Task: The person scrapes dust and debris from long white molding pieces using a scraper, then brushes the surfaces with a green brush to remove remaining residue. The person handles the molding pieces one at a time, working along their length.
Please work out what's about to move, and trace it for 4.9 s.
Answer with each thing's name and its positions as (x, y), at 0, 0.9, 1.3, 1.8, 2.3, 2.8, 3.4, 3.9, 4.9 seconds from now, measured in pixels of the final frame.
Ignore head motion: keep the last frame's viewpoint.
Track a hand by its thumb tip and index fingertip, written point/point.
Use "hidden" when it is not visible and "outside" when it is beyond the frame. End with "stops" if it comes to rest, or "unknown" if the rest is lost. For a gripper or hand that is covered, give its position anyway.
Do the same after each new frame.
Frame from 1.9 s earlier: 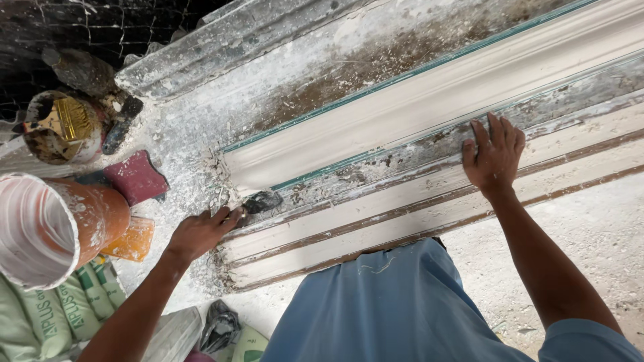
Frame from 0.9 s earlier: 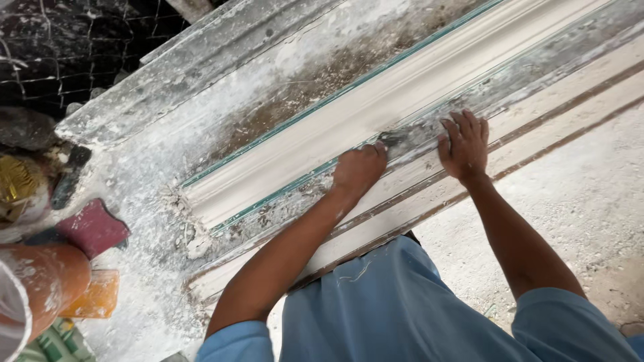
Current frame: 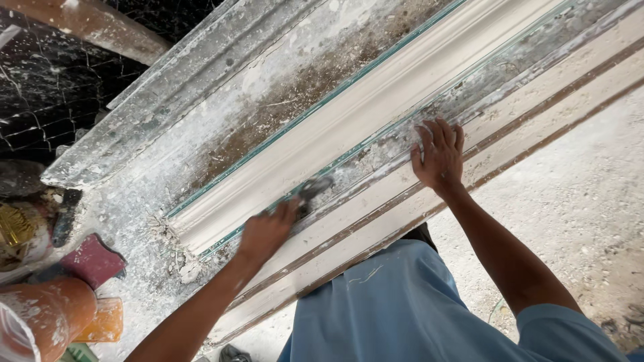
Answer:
metal scraper with purple handle: (303, 196) (358, 169) (489, 92) (471, 127) (482, 130) (583, 58) (527, 66) (495, 107) (567, 72)
left hand: (280, 219)/(296, 193) (361, 180)/(349, 170) (483, 101)/(469, 94) (453, 143)/(470, 126) (464, 146)/(486, 121) (573, 64)/(577, 52) (525, 79)/(516, 68) (474, 126)/(501, 103) (543, 91)/(569, 67)
right hand: (417, 144)/(420, 128) (556, 76)/(565, 59) (554, 83)/(552, 65) (545, 87)/(544, 68) (553, 88)/(555, 69) (526, 132)/(528, 111) outside outside outside

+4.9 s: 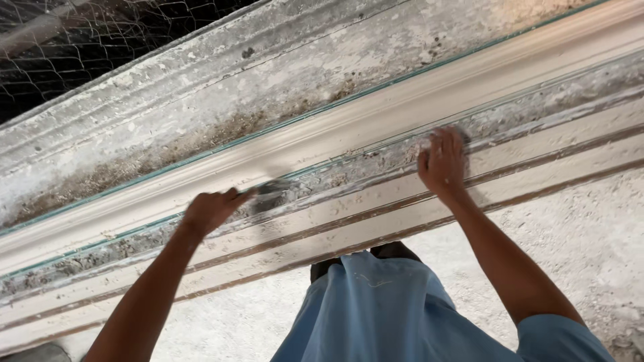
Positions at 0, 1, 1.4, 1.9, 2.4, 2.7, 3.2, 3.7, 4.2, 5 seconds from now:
metal scraper with purple handle: (258, 190) (311, 177) (315, 173) (330, 165) (460, 121) (402, 129) (467, 103) (397, 141) (384, 150) (435, 126)
left hand: (223, 201)/(255, 187) (288, 191)/(300, 174) (294, 185)/(306, 168) (303, 180)/(324, 162) (438, 133)/(443, 121) (398, 137)/(396, 132) (456, 111)/(447, 107) (377, 152)/(400, 135) (361, 154)/(386, 140) (429, 136)/(420, 128)
right hand: (424, 148)/(429, 136) (444, 146)/(449, 131) (442, 147)/(450, 131) (443, 146)/(451, 128) (443, 151)/(456, 131) (535, 117)/(545, 97) (590, 92)/(595, 73) (585, 99)/(595, 80) (581, 104)/(592, 85) (576, 105)/(586, 91)

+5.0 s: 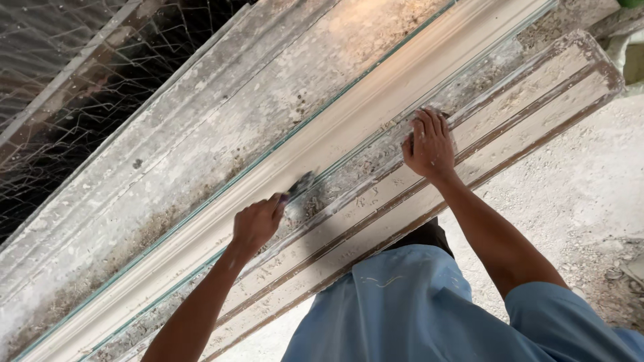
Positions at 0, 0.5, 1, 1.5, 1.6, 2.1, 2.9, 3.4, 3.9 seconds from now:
metal scraper with purple handle: (291, 193) (351, 142) (436, 97) (354, 166) (376, 145) (389, 134) (499, 58) (480, 87) (458, 105)
left hand: (283, 206)/(281, 196) (342, 153)/(344, 139) (414, 121)/(430, 99) (336, 179)/(353, 158) (359, 167)/(369, 147) (368, 156)/(377, 137) (486, 80)/(485, 62) (469, 112)/(468, 94) (459, 117)/(446, 112)
right hand: (410, 137)/(413, 122) (434, 119)/(441, 97) (535, 66)/(542, 42) (533, 64)/(541, 37) (532, 65)/(541, 38) (536, 65)/(545, 38) (531, 71)/(538, 52) (529, 77)/(540, 54) (533, 80)/(544, 55)

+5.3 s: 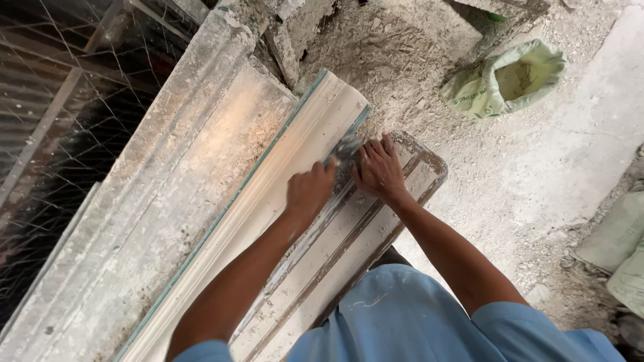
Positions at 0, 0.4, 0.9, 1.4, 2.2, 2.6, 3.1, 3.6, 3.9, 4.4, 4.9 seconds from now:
metal scraper with purple handle: (335, 158) (328, 57) (242, 93) (245, 146) (250, 256) (253, 276) (253, 279) (286, 230) (264, 279) (289, 252) (285, 248)
left hand: (326, 167)/(332, 152) (320, 74)/(316, 84) (241, 97)/(237, 107) (235, 162)/(239, 151) (244, 275)/(244, 258) (256, 296)/(245, 281) (247, 302)/(252, 279) (277, 252)/(285, 238) (246, 304)/(263, 282) (283, 271)/(294, 252) (271, 268)/(286, 250)
right hand: (353, 161)/(362, 145) (357, 160)/(362, 139) (355, 158)/(360, 138) (351, 157)/(357, 139) (347, 152)/(351, 135) (352, 156)/(351, 143) (319, 202)/(318, 193) (315, 220)/(313, 206) (353, 192)/(349, 176) (367, 180)/(360, 165) (364, 182)/(359, 164)

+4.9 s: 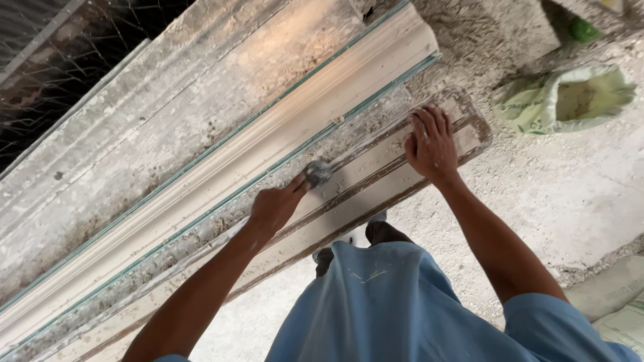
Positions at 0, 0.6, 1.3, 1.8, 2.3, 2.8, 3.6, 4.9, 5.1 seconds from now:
metal scraper with purple handle: (306, 181) (429, 100) (132, 312) outside outside outside outside outside outside
left hand: (287, 196)/(306, 184) (390, 127)/(402, 114) (210, 287)/(206, 279) outside outside outside outside outside outside
right hand: (412, 134)/(415, 114) (411, 136)/(419, 127) (341, 135)/(342, 130) (198, 244)/(211, 247) (77, 315)/(92, 291) outside outside outside outside

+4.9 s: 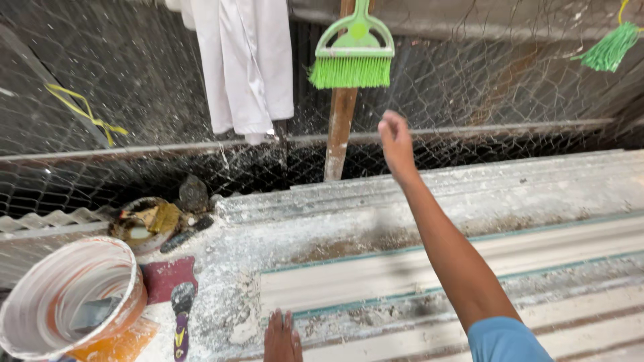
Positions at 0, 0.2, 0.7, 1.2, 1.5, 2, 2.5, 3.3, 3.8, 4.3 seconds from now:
green hand brush: (353, 52) (353, 52) (317, 192) (262, 326) (335, 315) (220, 320) (256, 279) (343, 262) (289, 241) (358, 231)
left hand: (297, 331)/(288, 308) (296, 329)/(287, 309) (296, 324)/(288, 307) (275, 337)/(277, 344) (377, 340)/(360, 324) (241, 331)/(223, 311) (273, 285)/(258, 261) (366, 276)/(363, 259) (303, 250)/(275, 232) (348, 251)/(341, 253)
right hand: (381, 125)/(384, 115) (373, 81)/(385, 70) (369, 169)/(369, 169) (380, 337)/(380, 319) (390, 336)/(393, 318) (399, 343)/(401, 325) (398, 340)/(404, 321) (403, 337)/(407, 319) (439, 321)/(440, 302) (439, 324)/(438, 305)

